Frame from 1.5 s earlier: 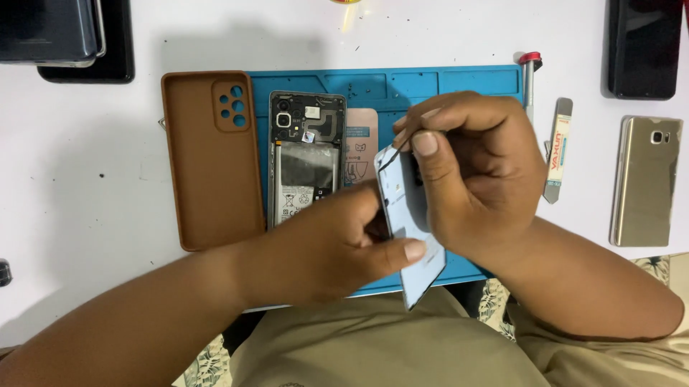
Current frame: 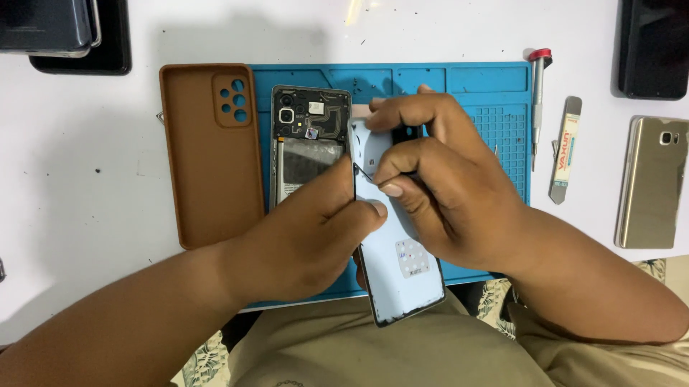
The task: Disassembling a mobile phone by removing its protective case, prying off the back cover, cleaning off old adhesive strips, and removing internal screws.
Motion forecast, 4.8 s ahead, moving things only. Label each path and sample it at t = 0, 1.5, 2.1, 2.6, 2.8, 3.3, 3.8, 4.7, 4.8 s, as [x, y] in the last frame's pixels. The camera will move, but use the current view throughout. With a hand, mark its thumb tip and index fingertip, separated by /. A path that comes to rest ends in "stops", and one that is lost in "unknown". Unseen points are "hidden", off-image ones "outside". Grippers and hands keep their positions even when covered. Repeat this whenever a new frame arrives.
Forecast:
light blue phone back cover: [396, 224] [362, 195] [335, 164] [312, 130] [299, 116] [338, 159] [329, 151] [385, 192] [377, 188]
black adhesive strip: [368, 177] [356, 184] [351, 208] [368, 215] [379, 219] [367, 181] [365, 203] [414, 237] [407, 236]
left hand: [376, 204]/[381, 203] [324, 130]/[412, 108] [262, 91]/[353, 48] [206, 62]/[310, 15] [178, 50]/outside [256, 128]/[342, 45] [239, 109]/[324, 37] [371, 174]/[379, 59] [352, 163]/[370, 58]
right hand: [393, 183]/[380, 179] [362, 207]/[360, 175] [389, 219]/[375, 217] [426, 244]/[415, 235] [471, 246]/[453, 244] [374, 227]/[361, 207] [431, 206]/[419, 205] [432, 128]/[427, 127] [461, 133]/[433, 112]

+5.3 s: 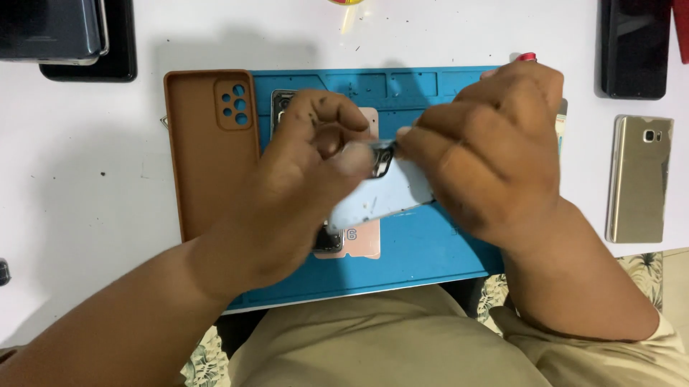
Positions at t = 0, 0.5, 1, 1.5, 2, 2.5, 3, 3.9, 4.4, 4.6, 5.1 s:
light blue phone back cover: [401, 185] [398, 166] [411, 151] [411, 146] [420, 138] [379, 204] [379, 203] [387, 203] [385, 203] [383, 209] [382, 217]
black adhesive strip: [400, 166] [399, 122] [431, 104] [456, 84] [460, 53] [385, 203] [399, 194] [421, 147] [437, 135] [427, 150] [392, 168]
left hand: [359, 154]/[362, 130] [345, 137]/[384, 153] [343, 136]/[382, 131] [334, 132]/[377, 120] [360, 173]/[377, 147] [393, 254]/[381, 130] [370, 240]/[402, 121] [375, 237]/[405, 122] [399, 223]/[406, 142] [399, 223]/[412, 145] [406, 232]/[427, 146]
right hand: [418, 134]/[404, 131] [421, 112]/[427, 122] [466, 102]/[469, 108] [507, 80]/[518, 88] [443, 111]/[502, 15] [376, 200]/[373, 182] [394, 187]/[391, 180] [449, 145]/[450, 131] [480, 134]/[468, 127] [448, 164]/[456, 144] [400, 168]/[387, 152]

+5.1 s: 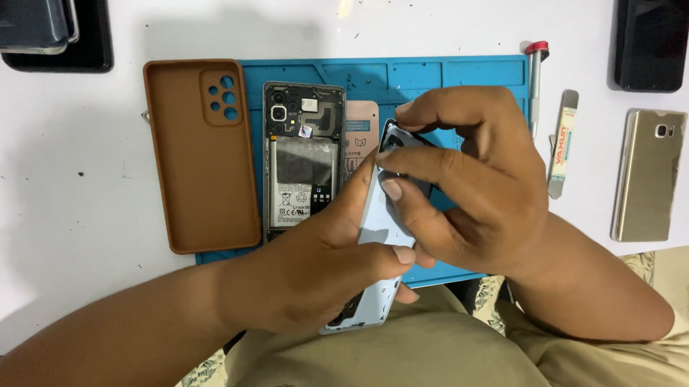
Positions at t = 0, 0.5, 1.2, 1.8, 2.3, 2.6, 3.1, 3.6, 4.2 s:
light blue phone back cover: [381, 226] [384, 225] [381, 225] [364, 269] [365, 262] [365, 265] [370, 260] [372, 251] [366, 235]
black adhesive strip: [392, 172] [386, 166] [388, 145] [376, 189] [367, 175] [363, 174] [387, 169] [405, 149] [419, 119]
left hand: [407, 246]/[430, 146] [410, 252]/[417, 162] [414, 254]/[424, 156] [390, 256]/[417, 173] [383, 251]/[395, 133] [384, 248]/[418, 256] [376, 245]/[426, 145] [372, 232]/[399, 122] [363, 210]/[379, 99]
right hand: [400, 173]/[387, 154] [399, 172]/[384, 149] [400, 165]/[385, 156] [403, 199]/[379, 164] [390, 193]/[380, 186] [376, 215]/[369, 190] [396, 171]/[402, 158] [434, 130]/[442, 138] [481, 100]/[488, 116]

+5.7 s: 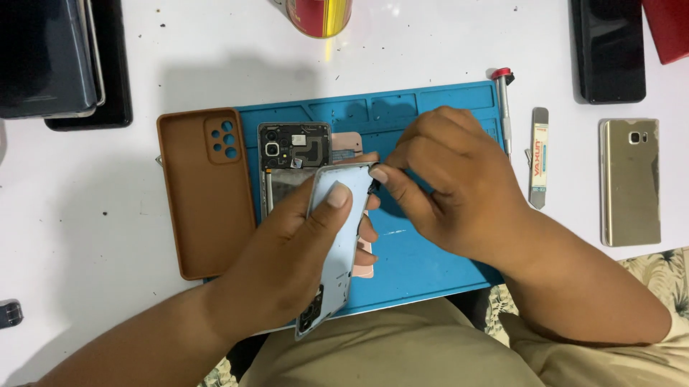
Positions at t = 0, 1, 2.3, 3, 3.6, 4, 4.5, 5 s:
light blue phone back cover: [338, 245] [324, 237] [318, 204] [324, 195] [325, 187] [318, 183] [307, 178] [361, 250]
black adhesive strip: [376, 181] [369, 171] [402, 45] stops
left hand: [341, 190]/[371, 161] [305, 164]/[350, 134] [278, 145]/[319, 100] [290, 157]/[321, 98] [293, 158]/[313, 90] [278, 153]/[296, 81] [262, 141]/[283, 81] [358, 199]/[400, 217]
right hand: [379, 168]/[397, 176] [390, 183]/[406, 194] unknown

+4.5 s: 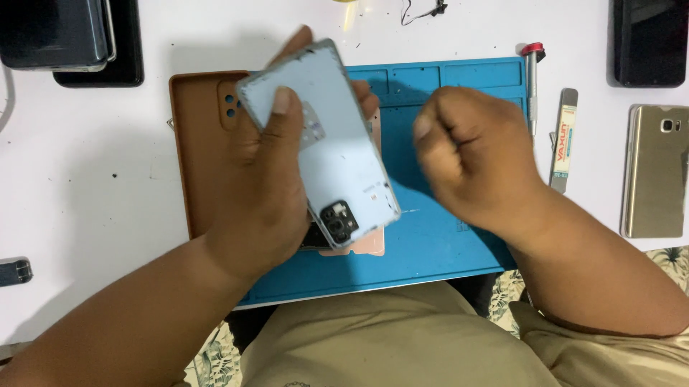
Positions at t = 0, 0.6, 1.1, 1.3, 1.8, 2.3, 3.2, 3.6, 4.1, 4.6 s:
light blue phone back cover: [327, 144] [379, 222] [371, 231] [374, 253] [370, 233] [372, 233] [403, 162] [438, 104] [417, 96] [478, 68]
left hand: [285, 97]/[306, 39] [381, 167]/[420, 192] [380, 169]/[409, 212] [394, 196]/[407, 244] [385, 180]/[411, 216] [388, 182]/[399, 223] [387, 171]/[390, 188] [357, 141]/[383, 144] [329, 109]/[343, 102] [247, 60]/[259, 31]
right hand: [423, 118]/[448, 150] [417, 116]/[410, 149] [407, 144]/[417, 145] [494, 95]/[484, 105] [400, 156]/[396, 172] [414, 162]/[394, 168] [444, 95]/[441, 100] [534, 33]/[511, 1] [487, 90]/[534, 64] [508, 125]/[531, 89]

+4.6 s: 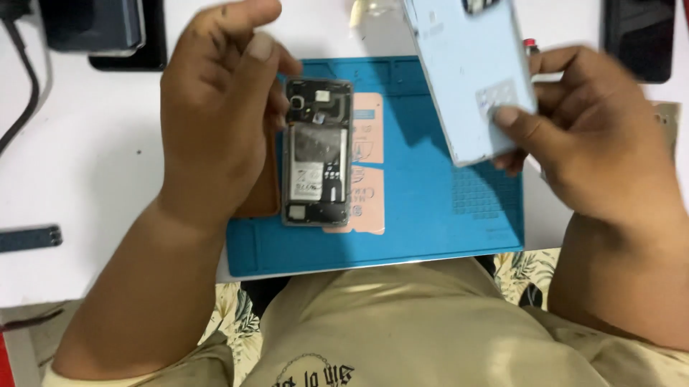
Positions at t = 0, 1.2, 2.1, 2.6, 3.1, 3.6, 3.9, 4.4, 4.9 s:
light blue phone back cover: [472, 62] [418, 167] stops
opened phone with exposed battery: [318, 153] [337, 161] [363, 175] [358, 176] [358, 176] [358, 176] [356, 167] [363, 159] [361, 163]
red-capped precision screwdriver: [531, 47] [531, 47] [528, 77] [569, 84] [611, 79] [544, 101] [455, 97] [479, 82] [436, 98]
left hand: [267, 47]/[277, 23] [327, 252]/[366, 121] [350, 259]/[388, 120] [350, 227]/[368, 105] [343, 208]/[335, 74] [335, 167]/[331, 123] [335, 182]/[344, 121] [369, 161]/[358, 102] [364, 168]/[355, 100]
right hand: [497, 114]/[519, 81] [446, 208]/[456, 156] [520, 88]/[537, 98] [596, 68]/[611, 60] [586, 76]/[635, 63] [493, 107]/[638, 18] [429, 118]/[501, 19] [449, 111]/[541, 12] [419, 138]/[460, 55]

